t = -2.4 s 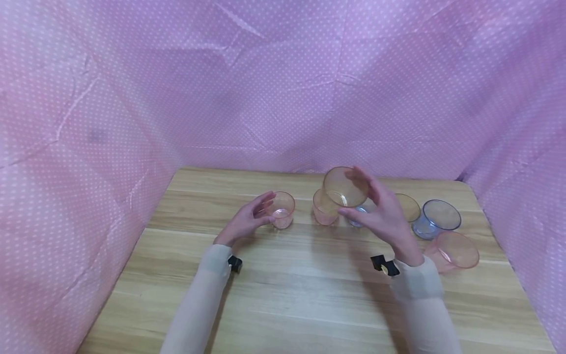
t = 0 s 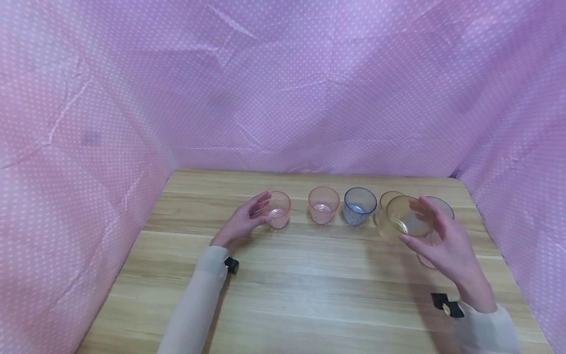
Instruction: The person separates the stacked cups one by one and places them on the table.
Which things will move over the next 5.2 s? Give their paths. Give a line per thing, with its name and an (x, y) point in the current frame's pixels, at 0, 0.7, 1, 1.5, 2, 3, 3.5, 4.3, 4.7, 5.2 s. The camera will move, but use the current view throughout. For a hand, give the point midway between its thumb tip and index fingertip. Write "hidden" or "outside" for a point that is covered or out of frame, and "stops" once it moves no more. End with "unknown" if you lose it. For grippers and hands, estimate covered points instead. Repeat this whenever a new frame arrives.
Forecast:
translucent yellow cup: (404, 220) (401, 235) (399, 240) stops
left hand: (267, 206) (267, 206) (267, 206) (267, 206) (267, 207) (267, 206) (267, 206) (249, 203) (237, 210) (229, 219)
right hand: (411, 220) (406, 235) (405, 239) (401, 244) (401, 243) (402, 241) (402, 235) (326, 219) (290, 216) (272, 208)

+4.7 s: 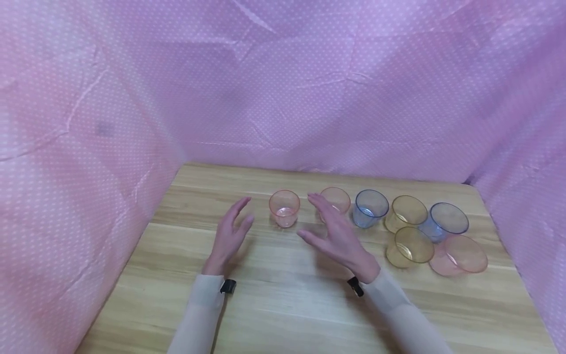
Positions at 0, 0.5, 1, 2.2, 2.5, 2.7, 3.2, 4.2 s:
translucent pink cup: (285, 208) (285, 208) (284, 208) (300, 211) (308, 214) (315, 216) (336, 220) (361, 235)
left hand: (248, 208) (239, 216) (236, 218) (245, 218) (248, 217) (250, 216) stops
right hand: (303, 216) (284, 207) (279, 203) (298, 208) (307, 213) (315, 216) (336, 219) (360, 231)

